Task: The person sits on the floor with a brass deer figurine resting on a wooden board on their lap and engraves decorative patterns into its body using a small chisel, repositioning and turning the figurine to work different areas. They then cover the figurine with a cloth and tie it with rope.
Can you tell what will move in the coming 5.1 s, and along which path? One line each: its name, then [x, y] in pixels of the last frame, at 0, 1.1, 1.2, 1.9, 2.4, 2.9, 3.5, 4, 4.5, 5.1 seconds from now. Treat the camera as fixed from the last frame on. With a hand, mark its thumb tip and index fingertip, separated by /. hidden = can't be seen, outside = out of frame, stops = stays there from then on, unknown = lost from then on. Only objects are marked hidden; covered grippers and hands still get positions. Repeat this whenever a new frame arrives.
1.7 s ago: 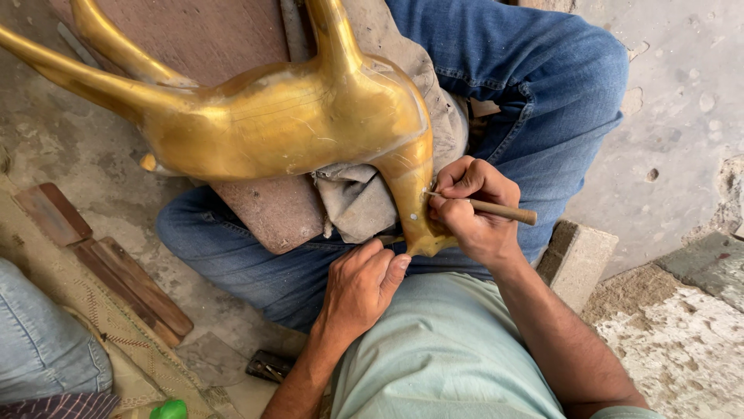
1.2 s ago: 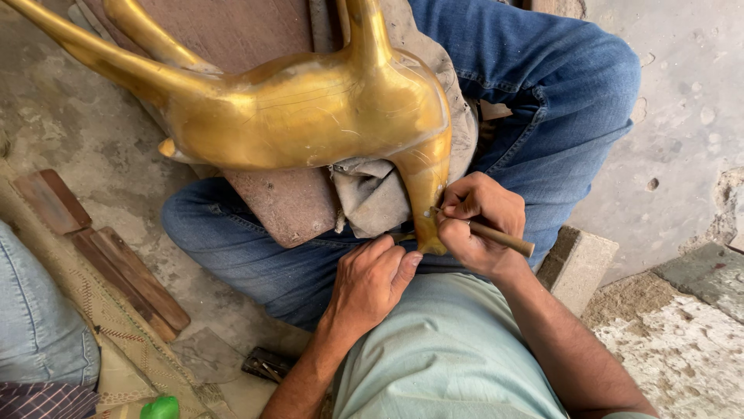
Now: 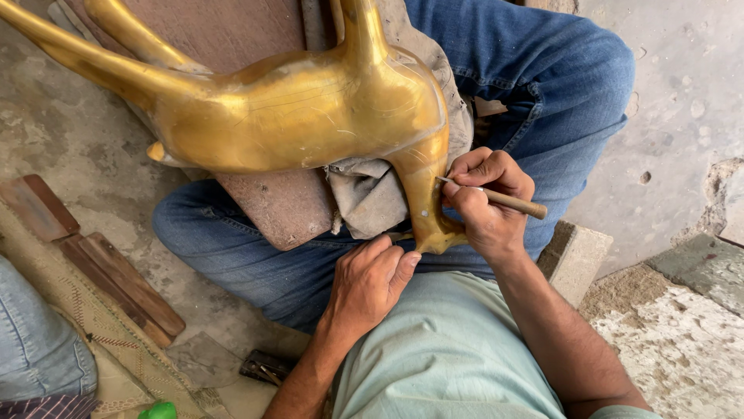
brass deer figurine: [308, 111] [312, 107] [313, 107] [321, 105] [329, 95] [332, 85] [341, 63] [326, 64] [315, 75] [355, 103]
small engraving chisel: [494, 197] [491, 201] [489, 201] [487, 210] [502, 189] [577, 142] [475, 214] [453, 213] [489, 91] [504, 47]
left hand: [419, 257]/[394, 271] [419, 255]/[396, 267] [418, 255]/[396, 267] [422, 254]/[400, 264] [421, 246]/[398, 260] [399, 259]/[374, 272] [340, 219]/[325, 202] [354, 202]/[337, 178] [320, 257]/[308, 236] [257, 273]/[266, 244]
right hand: [454, 186]/[465, 185] [456, 184]/[464, 182] [455, 178]/[461, 178] [449, 193]/[456, 193] [458, 186]/[467, 183] [531, 130]/[539, 128] [440, 206]/[431, 196] [417, 203]/[399, 212] [410, 43]/[398, 51] [464, 19]/[499, 49]

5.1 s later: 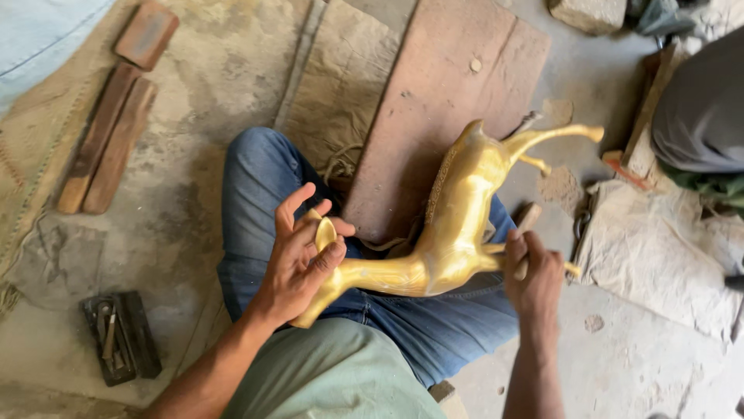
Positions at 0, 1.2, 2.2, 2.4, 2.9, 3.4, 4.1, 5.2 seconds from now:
brass deer figurine: [459, 218] [450, 259] [439, 270] [436, 273] stops
small engraving chisel: [521, 258] [513, 280] [515, 290] [513, 294] [507, 307] [498, 322] [501, 323] [476, 347]
left hand: [336, 244]/[346, 233] [306, 288]/[317, 274] [290, 306]/[297, 294] [285, 310]/[296, 292] [272, 312]/[284, 296] [276, 310]/[288, 293] [286, 308]/[296, 292] [285, 308]/[294, 294]
right hand: [516, 232]/[515, 257] [490, 264]/[495, 263] [486, 276]/[495, 279] [483, 279]/[494, 283] [480, 287]/[490, 292] [472, 302]/[481, 308] [477, 305]/[482, 307] [458, 319]/[464, 322]

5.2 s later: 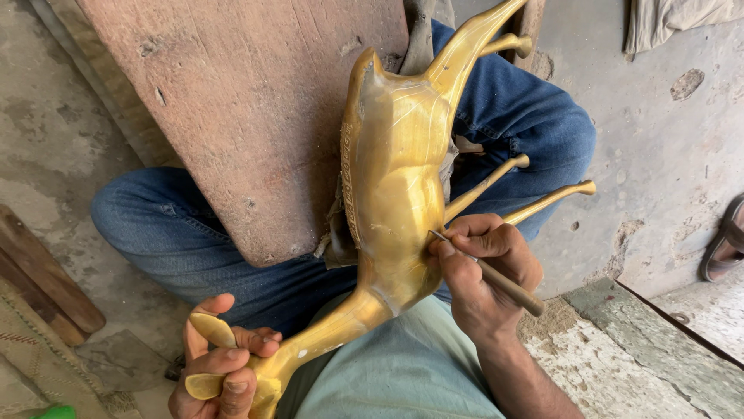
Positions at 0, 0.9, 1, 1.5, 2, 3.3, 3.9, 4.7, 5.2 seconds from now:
brass deer figurine: [399, 200] [403, 199] [402, 199] [407, 197] [408, 197] [410, 188] [407, 186] [406, 185] [399, 182]
small engraving chisel: [489, 274] [471, 296] [470, 297] [468, 297] [467, 300] [479, 225] [474, 227] [480, 227] [474, 232]
left hand: [239, 377]/[239, 356] [245, 375]/[244, 355] [248, 374]/[246, 354] [250, 368]/[250, 349] [254, 371]/[255, 351] [282, 373]/[286, 345] [291, 371]/[300, 347] [295, 369]/[300, 345] [296, 368]/[300, 346]
right hand: [454, 248]/[463, 247] [440, 260]/[451, 266] [439, 260]/[450, 266] [429, 264]/[446, 270] [430, 262]/[446, 271] [425, 209]/[445, 205] [430, 196]/[456, 202] [432, 196]/[456, 207] [415, 215]/[439, 210]

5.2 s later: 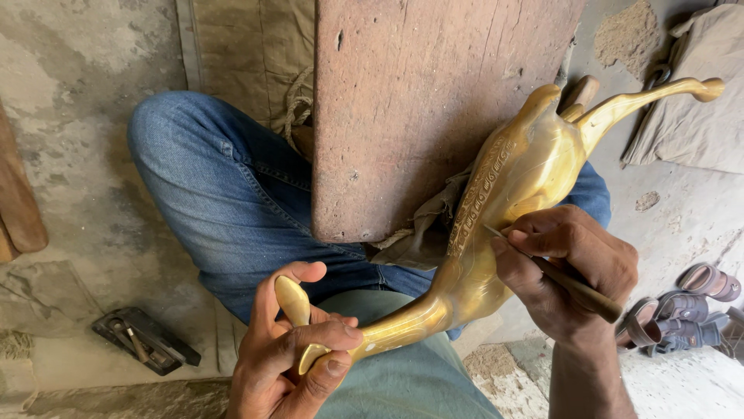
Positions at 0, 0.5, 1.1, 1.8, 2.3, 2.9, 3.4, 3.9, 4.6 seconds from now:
brass deer figurine: [502, 209] [501, 210] [502, 212] [501, 220] [490, 210] [476, 205] stops
small engraving chisel: [555, 274] [555, 279] [549, 300] [530, 329] [567, 286] [574, 232] [574, 211] [575, 225] [571, 240]
left hand: [343, 355]/[350, 333] [345, 352]/[353, 331] [342, 354]/[349, 332] [336, 353]/[343, 331] [307, 304]/[315, 282] [285, 277]/[297, 249] [290, 275]/[298, 245] [283, 283]/[290, 251] [286, 285]/[290, 253]
right hand: [499, 242]/[522, 244] [497, 257]/[515, 253] [495, 270]/[514, 272] [479, 290]/[499, 299] [525, 265]/[533, 267] [527, 218]/[539, 210] [526, 201]/[544, 198] [528, 209]/[549, 211] [519, 230]/[543, 232]

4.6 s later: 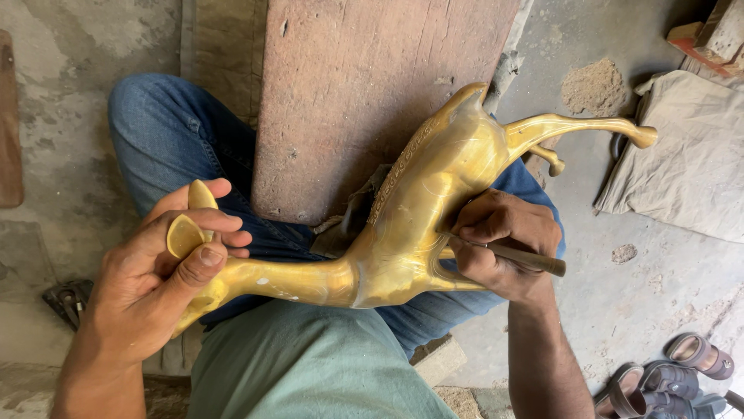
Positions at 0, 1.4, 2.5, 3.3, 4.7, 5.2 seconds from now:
brass deer figurine: [421, 207] [398, 200] [409, 202] [420, 207] [428, 215] [430, 214]
small engraving chisel: [503, 250] [475, 235] [497, 248] [511, 262] [516, 241] [515, 251]
left hand: [217, 251]/[230, 225] [239, 254]/[258, 231] [239, 257]/[260, 236] [235, 259]/[248, 240] [223, 275]/[236, 254] [226, 275]/[239, 254]
right hand: [458, 238]/[477, 239] [422, 230]/[438, 219] [447, 239]/[464, 245] [464, 242]/[478, 248] [470, 217]/[481, 224] [474, 228]/[485, 234]

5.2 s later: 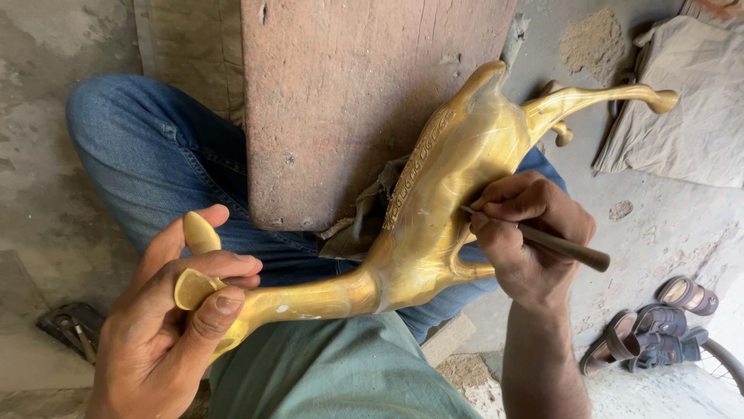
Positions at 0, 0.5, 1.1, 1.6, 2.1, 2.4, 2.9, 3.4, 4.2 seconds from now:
brass deer figurine: [442, 204] [441, 202] [443, 201] [406, 200] [403, 198] [405, 199] [413, 199] [423, 199] [437, 203]
small engraving chisel: [536, 235] [532, 244] [540, 237] [504, 218] [502, 218] [510, 224] [526, 231] [541, 236] [642, 205]
left hand: [232, 297]/[241, 269] [238, 291]/[246, 263] [244, 281]/[253, 255] [246, 282]/[266, 252] [255, 285]/[275, 255] [255, 285]/[275, 254] [251, 284]/[272, 253] [250, 286]/[267, 257] [248, 280]/[255, 251]
right hand: [490, 214]/[501, 218] [485, 223]/[499, 227] [487, 225]/[497, 226] [441, 214]/[456, 209] [442, 214]/[461, 213] [451, 224]/[477, 220] [470, 224]/[490, 228] [486, 219]/[503, 226] [587, 183]/[590, 191]

